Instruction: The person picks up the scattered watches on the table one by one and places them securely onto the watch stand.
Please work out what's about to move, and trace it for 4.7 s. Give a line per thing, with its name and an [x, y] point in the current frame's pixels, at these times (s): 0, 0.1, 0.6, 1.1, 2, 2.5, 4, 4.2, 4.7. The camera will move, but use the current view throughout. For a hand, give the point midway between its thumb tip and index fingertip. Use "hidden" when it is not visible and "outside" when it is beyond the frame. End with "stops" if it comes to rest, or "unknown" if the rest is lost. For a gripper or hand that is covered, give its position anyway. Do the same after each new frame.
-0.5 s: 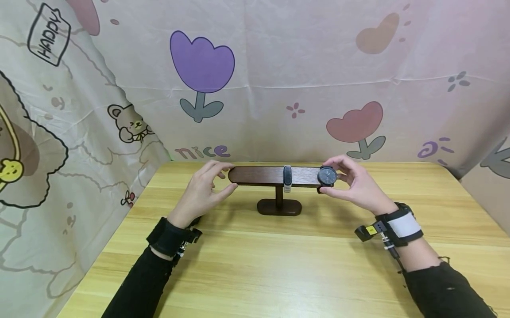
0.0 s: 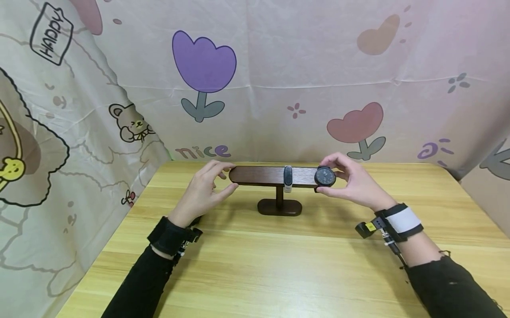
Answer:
slim watch with round dark dial: [325, 177] [323, 177] [316, 177] [309, 177] [304, 176] stops
right hand: [325, 180] [324, 180] [317, 179] [311, 179] [306, 180] [304, 179] [305, 179] [311, 178] [336, 177]

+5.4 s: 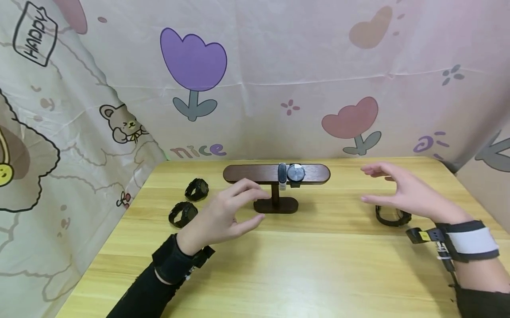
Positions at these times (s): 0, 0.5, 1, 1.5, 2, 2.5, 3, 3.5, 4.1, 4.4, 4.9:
large black digital sports watch: [393, 214] [393, 214] [393, 214] [393, 214] [392, 210] [389, 208] [386, 204] [384, 201] [379, 203] [376, 207] [350, 210]
left hand: [271, 210] [287, 231] [297, 243] [301, 248] [300, 249] [300, 248] [298, 247] [298, 246] [297, 242] [295, 237] [295, 230]
right hand: [368, 185] [387, 197] [395, 208] [398, 215] [396, 214] [391, 212] [386, 207] [381, 202] [376, 206] [373, 211] [346, 214]

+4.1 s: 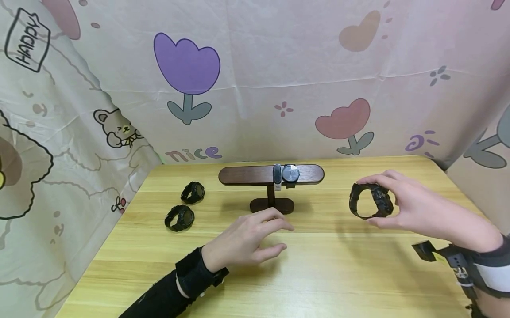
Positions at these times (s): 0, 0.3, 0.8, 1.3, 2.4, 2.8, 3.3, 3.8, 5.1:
large black digital sports watch: [371, 201] [368, 205] [342, 207] [315, 213] [294, 221] [293, 221] [288, 219] [283, 216] [277, 214]
left hand: [293, 242] [291, 237] [291, 230] [287, 222] [282, 227] [279, 228] [276, 225] [273, 221] [279, 217]
right hand: [369, 204] [366, 209] [340, 213] [312, 217] [290, 226] [287, 226] [282, 223] [277, 221] [271, 220]

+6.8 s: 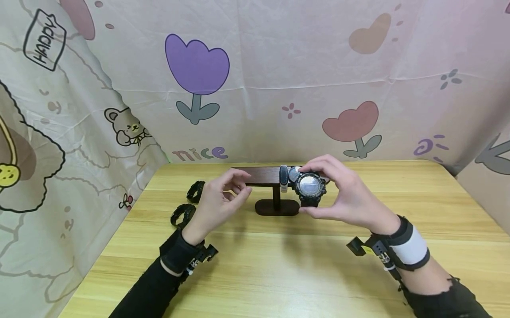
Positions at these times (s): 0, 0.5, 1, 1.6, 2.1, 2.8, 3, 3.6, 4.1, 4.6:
large black digital sports watch: [310, 187] [318, 181] [323, 176] [331, 173] [345, 171] [337, 171] [332, 171] [322, 172] stops
left hand: [253, 186] [245, 181] [240, 177] stops
right hand: [307, 194] [314, 187] [320, 183] [329, 179] [342, 177] [335, 178] [330, 177] [321, 179] stops

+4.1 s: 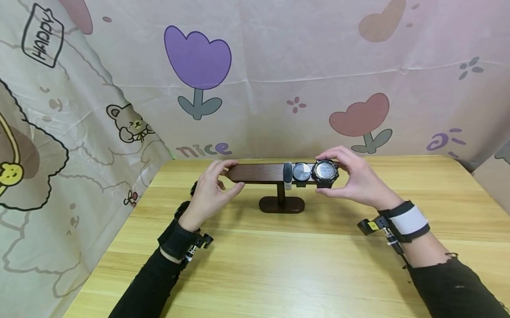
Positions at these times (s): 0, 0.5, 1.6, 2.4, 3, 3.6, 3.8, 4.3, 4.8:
left hand: [243, 174] [244, 174] [242, 174] [226, 165] [217, 167] [210, 175] [207, 177] [203, 179] [204, 182]
right hand: [324, 177] [324, 177] [330, 172] [322, 183] [303, 210] [283, 236] [280, 241] [274, 251] [272, 257]

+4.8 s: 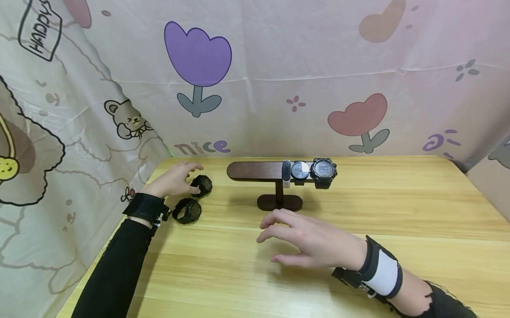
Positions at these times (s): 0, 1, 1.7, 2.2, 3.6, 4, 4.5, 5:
black sports watch: [202, 185] [201, 184] [201, 183] [200, 177] [206, 171] stops
left hand: [202, 180] [205, 185] [205, 184] [203, 179] [207, 174] stops

